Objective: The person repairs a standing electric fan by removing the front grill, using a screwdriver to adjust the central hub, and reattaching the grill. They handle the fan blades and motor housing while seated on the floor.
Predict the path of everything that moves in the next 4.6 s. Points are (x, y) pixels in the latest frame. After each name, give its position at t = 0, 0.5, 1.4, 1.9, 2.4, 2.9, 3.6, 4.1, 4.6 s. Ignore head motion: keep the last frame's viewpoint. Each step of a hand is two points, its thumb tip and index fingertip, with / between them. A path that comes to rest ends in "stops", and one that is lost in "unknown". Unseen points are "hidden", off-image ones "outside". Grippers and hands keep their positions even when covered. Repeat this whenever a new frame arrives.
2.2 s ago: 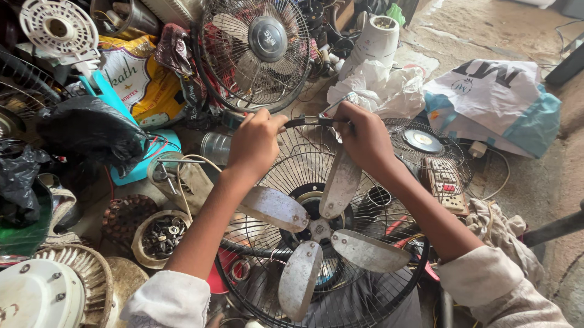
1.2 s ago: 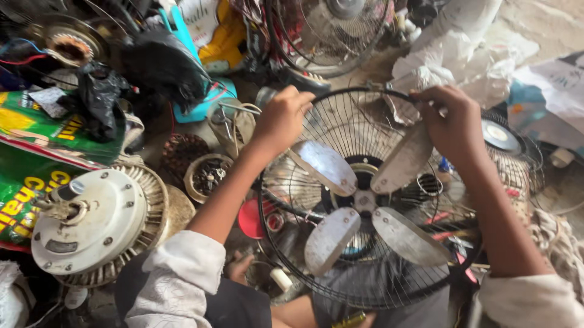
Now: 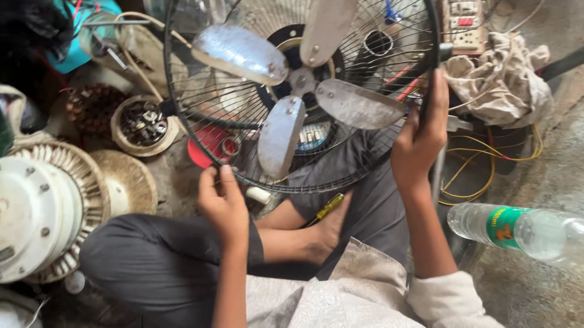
black table fan with four metal blades: (302, 82) (291, 78) (291, 74) (296, 74) (290, 69) (296, 64) (291, 78) (288, 87) (289, 79)
left hand: (225, 171)/(225, 171) (270, 188)/(255, 174) (291, 171)/(284, 179) (295, 198)/(294, 196) (289, 180)/(287, 184) (292, 182)/(289, 183) (314, 195)/(323, 199) (370, 211)/(347, 171) (315, 210)/(313, 183)
right hand: (415, 111)/(437, 72) (374, 155)/(376, 145) (365, 164)/(373, 153) (367, 161)/(377, 154) (371, 169)/(387, 154) (304, 165)/(304, 144) (399, 164)/(396, 155) (390, 173)/(390, 159) (362, 199)/(356, 189)

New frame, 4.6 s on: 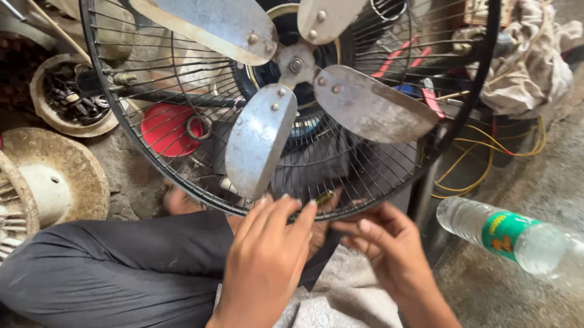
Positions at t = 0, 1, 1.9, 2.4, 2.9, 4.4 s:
black table fan with four metal blades: (296, 66) (295, 51) (308, 82) stops
front wire grill with black Nexon cap: hidden hidden outside outside outside (318, 59)
left hand: (309, 236)/(310, 201) (229, 227)/(199, 205) unknown
right hand: (365, 220)/(357, 205) (395, 192)/(376, 182) (507, 59)/(479, 71) (496, 34)/(494, 26) outside outside

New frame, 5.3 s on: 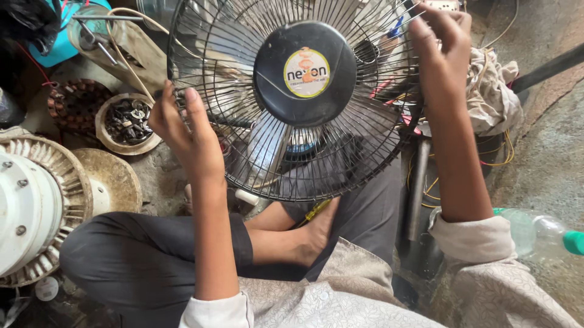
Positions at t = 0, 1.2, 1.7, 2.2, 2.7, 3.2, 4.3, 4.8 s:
black table fan with four metal blades: (297, 91) (297, 91) (297, 91) (308, 95) (309, 88) (303, 90) stops
front wire grill with black Nexon cap: (305, 74) (314, 83) (315, 79) (308, 89) (310, 76) (301, 72) outside hidden
left hand: (190, 92)/(169, 80) (226, 69)/(175, 35) (239, 13)/outside outside outside (182, 13)/outside (67, 176)/(70, 134) (146, 158)/(107, 121)
right hand: (421, 24)/(419, 10) (425, 51)/(435, 22) (435, 89)/(460, 57) (332, 184)/(334, 166) (342, 178)/(351, 155) (385, 161)/(413, 126) (270, 241)/(257, 227) (344, 193)/(323, 184)

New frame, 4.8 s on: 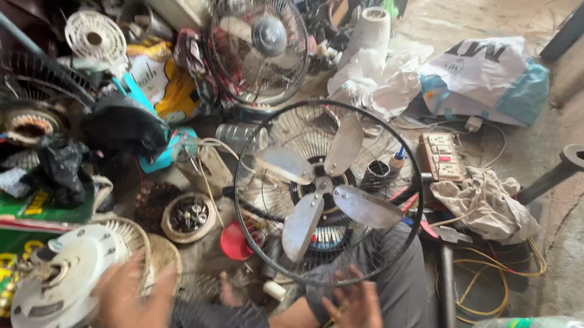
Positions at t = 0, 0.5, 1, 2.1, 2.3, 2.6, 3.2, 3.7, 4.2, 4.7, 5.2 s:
front wire grill with black Nexon cap: hidden hidden hidden hidden hidden hidden outside outside (322, 209) (334, 185) (332, 180)
left hand: (218, 224)/(202, 201) (336, 96)/(329, 102) (334, 99)/(329, 103) (333, 99)/(328, 102) (330, 96)/(324, 99) (286, 95)/(280, 103) outside outside (208, 239)/(214, 219) (241, 199)/(233, 186) (245, 195)/(236, 184)
right hand: (365, 280)/(346, 273) (385, 252)/(368, 237) (377, 249)/(362, 237) (373, 260)/(358, 249) (379, 256)/(363, 243) (401, 267)/(379, 250) (269, 284)/(264, 283) (307, 271)/(294, 267) (425, 194)/(419, 174) (412, 176)/(421, 155) (402, 173)/(414, 149)

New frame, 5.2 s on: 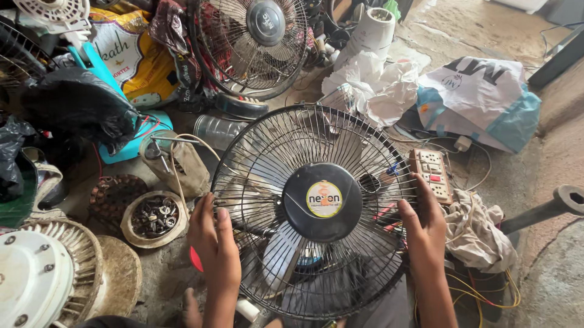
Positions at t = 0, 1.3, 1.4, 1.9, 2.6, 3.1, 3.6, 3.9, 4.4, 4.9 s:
black table fan with four metal blades: (315, 211) (315, 211) (315, 211) (315, 211) (315, 211) (314, 208) (311, 202) (310, 207) (318, 240) (350, 258)
front wire grill with black Nexon cap: (323, 201) (319, 202) (321, 206) (323, 212) (316, 210) (317, 230) (318, 257) (318, 256) (323, 261) (333, 268)
left hand: (221, 213)/(210, 197) (231, 228)/(204, 207) (235, 222)/(206, 199) (283, 128)/(275, 108) (199, 284)/(201, 274) (233, 262)/(242, 249) (249, 249)/(254, 242) (253, 244)/(266, 240) (235, 260)/(230, 251) (326, 159)/(324, 125)
right hand: (401, 205)/(416, 178) (402, 212)/(416, 184) (405, 214)/(419, 188) (411, 223)/(424, 195) (403, 122)/(390, 122) (350, 137)/(366, 114) (358, 206)/(397, 153) (358, 206)/(396, 154) (369, 205)/(408, 155) (374, 208)/(415, 161)

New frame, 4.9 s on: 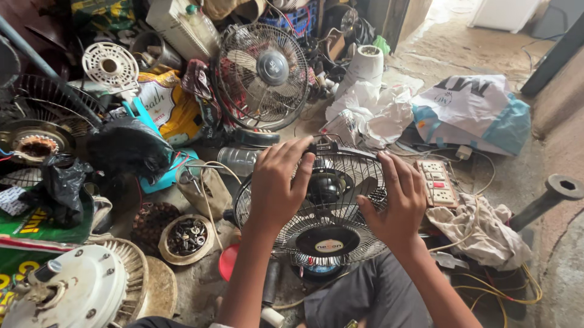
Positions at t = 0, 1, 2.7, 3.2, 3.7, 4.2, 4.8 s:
black table fan with four metal blades: (321, 205) (317, 200) (343, 205) (354, 190) (359, 161) (362, 179) (348, 188)
front wire grill with black Nexon cap: (328, 241) (323, 233) (340, 246) (351, 228) (356, 197) (355, 219) (346, 224)
yellow screwdriver: outside outside hidden (392, 125) (379, 131) (383, 139) (372, 142)
left hand: (312, 155)/(309, 132) (331, 179)/(297, 142) (316, 151)/(330, 135) (316, 157)/(328, 140) (318, 147)/(330, 129) (323, 150)/(319, 131) (310, 148)/(313, 137)
right hand: (355, 191)/(382, 152) (339, 184)/(356, 146) outside (391, 135)/(379, 120) (379, 146)/(366, 128) (381, 151)/(375, 136) (374, 150)/(371, 138)

